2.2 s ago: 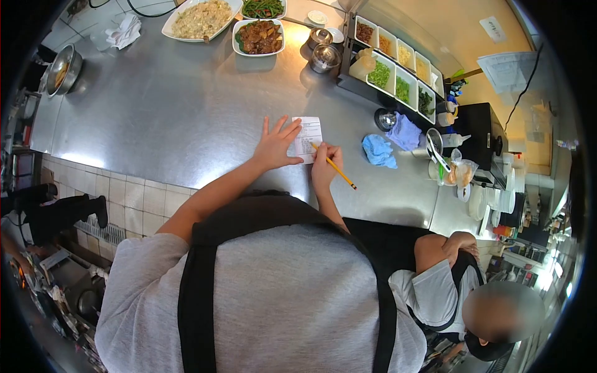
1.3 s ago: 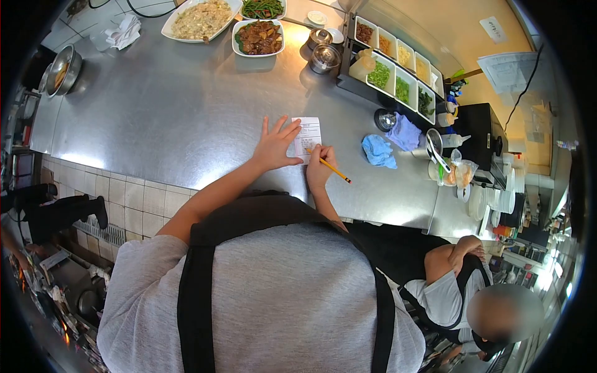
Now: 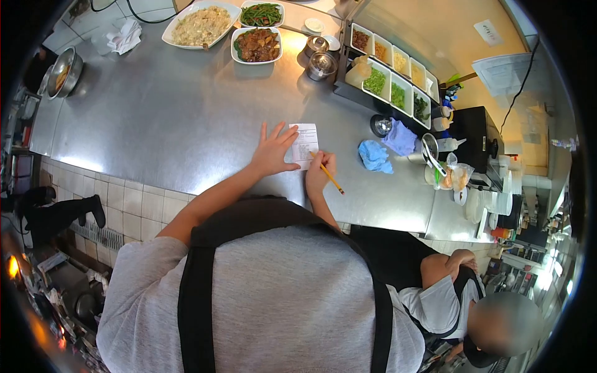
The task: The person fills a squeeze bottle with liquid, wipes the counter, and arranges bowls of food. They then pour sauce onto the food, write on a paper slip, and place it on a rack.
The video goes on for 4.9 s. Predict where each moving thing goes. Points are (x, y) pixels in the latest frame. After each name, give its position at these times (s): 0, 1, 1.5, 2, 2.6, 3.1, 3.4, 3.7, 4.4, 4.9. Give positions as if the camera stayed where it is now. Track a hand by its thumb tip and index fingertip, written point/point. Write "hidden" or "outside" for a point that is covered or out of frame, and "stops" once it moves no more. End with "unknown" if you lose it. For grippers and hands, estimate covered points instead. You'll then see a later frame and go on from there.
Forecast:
yellow pencil: (328, 174) (318, 152) (310, 151) (306, 153) stops
white paper order slip: (303, 145) (324, 82) hidden hidden hidden hidden hidden hidden hidden hidden
left hand: (296, 167)/(295, 135) (317, 81)/(318, 78) unknown
right hand: (323, 153)/(322, 161) (314, 134)/(311, 134) (305, 136)/(308, 139) (303, 137)/(307, 140) stops

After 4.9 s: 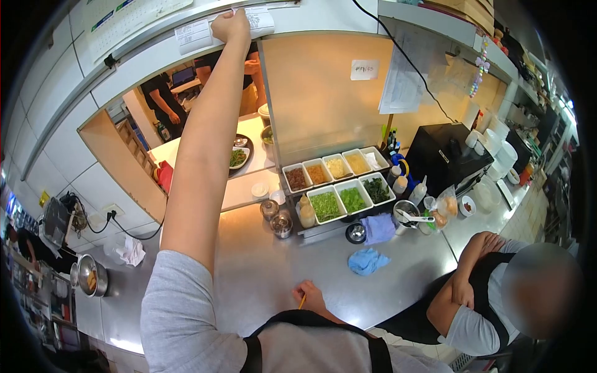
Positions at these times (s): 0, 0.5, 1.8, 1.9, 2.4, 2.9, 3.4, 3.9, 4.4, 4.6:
yellow pencil: (302, 301) (301, 303) (272, 320) (264, 324) (256, 323) (257, 321) (254, 325) (276, 313) (266, 320) (253, 321)
left hand: (240, 9)/(233, 16) (268, 39)/(241, 32) (281, 334)/(288, 320) (278, 337)/(286, 323) (279, 329)/(283, 314) (276, 324)/(279, 309) (274, 324)/(276, 309) (268, 322)/(265, 312) (251, 322)/(252, 321) (234, 315)/(237, 315)
right hand: (294, 292)/(299, 292) (293, 292)/(299, 293) (254, 308)/(253, 306) (248, 314)/(249, 313) (250, 314)/(252, 311) (248, 316)/(247, 312) (247, 317)/(242, 310) (271, 314)/(280, 291) (273, 324)/(281, 306) (271, 334)/(270, 328)

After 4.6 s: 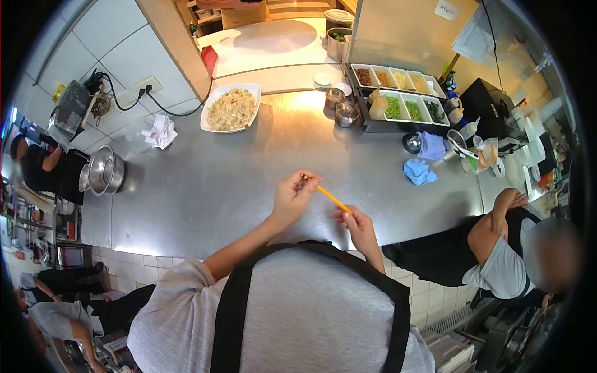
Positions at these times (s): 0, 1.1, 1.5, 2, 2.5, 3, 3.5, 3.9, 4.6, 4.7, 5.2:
yellow pencil: (329, 196) (318, 213) (317, 211) (308, 207) (313, 211) (306, 207) (320, 199) (336, 194) (322, 207) (323, 207) (388, 146)
wooden clothespin: (247, 127) (247, 127) (247, 127) (247, 127) (247, 127) (247, 127) (247, 127) (258, 106) (307, 126) (316, 129) (362, 152)
left hand: (316, 182)/(317, 184) (299, 182)/(286, 193) (294, 177)/(285, 187) (284, 174)/(278, 183) (289, 173)/(278, 184) (285, 170)/(276, 180) (300, 165)/(293, 172) (264, 121)/(260, 111) (322, 222)/(321, 219) (322, 223)/(320, 219) (318, 213)/(314, 212)
right hand: (341, 217)/(339, 211) (325, 236)/(326, 237) (323, 237)/(324, 238) (324, 234)/(325, 236) (326, 233)/(327, 230) (325, 232)/(325, 230) (334, 216)/(332, 212) (338, 209)/(337, 207) (326, 222)/(328, 213) (326, 225)/(328, 218) (373, 165)/(381, 161)

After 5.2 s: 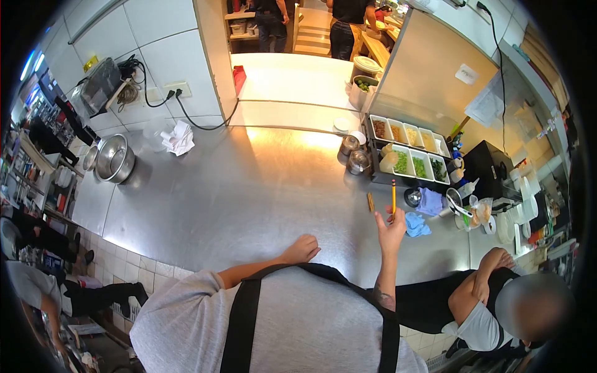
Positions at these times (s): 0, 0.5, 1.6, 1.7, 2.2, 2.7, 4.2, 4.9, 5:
yellow pencil: (394, 200) (325, 233) (336, 256) (330, 257) (333, 248) (339, 240) (316, 218) (312, 247) (305, 254)
wooden clothespin: (370, 201) (380, 192) stops
right hand: (377, 215)/(385, 211) (320, 244)/(320, 246) (320, 242)/(322, 241) (323, 241)/(325, 235) (338, 245)/(337, 222) (338, 243)/(340, 218) (317, 238)/(323, 246) (322, 258)/(324, 262) (318, 262)/(320, 265)

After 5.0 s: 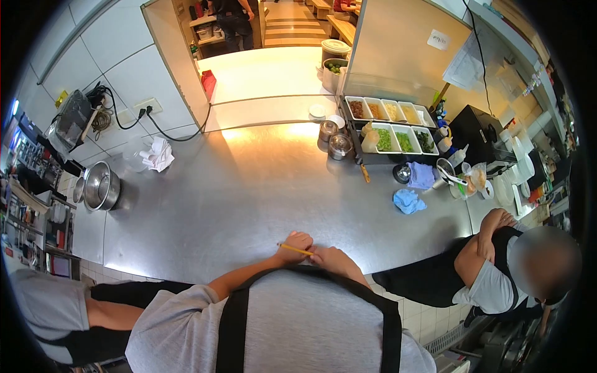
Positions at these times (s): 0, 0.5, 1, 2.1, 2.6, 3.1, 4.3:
yellow pencil: (298, 250) (294, 258) (291, 220) (281, 225) stops
left hand: (313, 249)/(308, 247) (312, 249)/(307, 246) (308, 247)/(306, 249) (304, 259)/(304, 257) stops
right hand: (311, 257)/(314, 259) (309, 263)/(312, 261) (290, 241)/(289, 252) (285, 239)/(289, 248) stops

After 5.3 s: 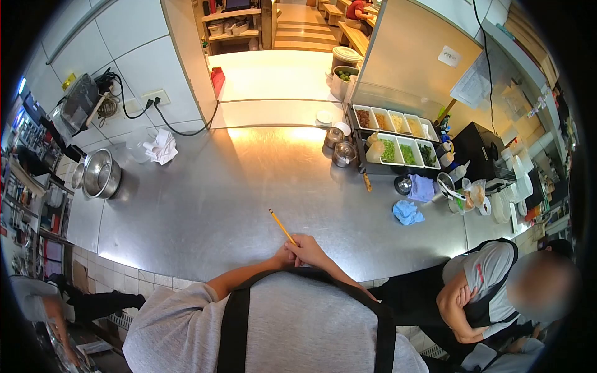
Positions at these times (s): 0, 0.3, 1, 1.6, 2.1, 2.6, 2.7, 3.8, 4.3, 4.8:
yellow pencil: (284, 228) (283, 228) (283, 227) (284, 227) (284, 227) (285, 225) (286, 224) (291, 222) (329, 235) (354, 236)
left hand: (304, 261)/(301, 261) (302, 263)/(301, 261) (302, 261)/(305, 258) (301, 263)/(302, 262) (304, 262)/(304, 258) (304, 260)/(306, 256) (304, 259)/(306, 254) (303, 259)/(304, 255) (311, 254)/(307, 251) (306, 248)/(305, 233)
right hand: (287, 244)/(288, 250) (287, 244)/(287, 250) (287, 244)/(287, 250) (287, 243)/(287, 249) (287, 244)/(287, 249) (288, 242)/(287, 248) (288, 242)/(287, 247) (292, 239)/(290, 245) (343, 245)/(339, 245) (363, 246)/(360, 245)

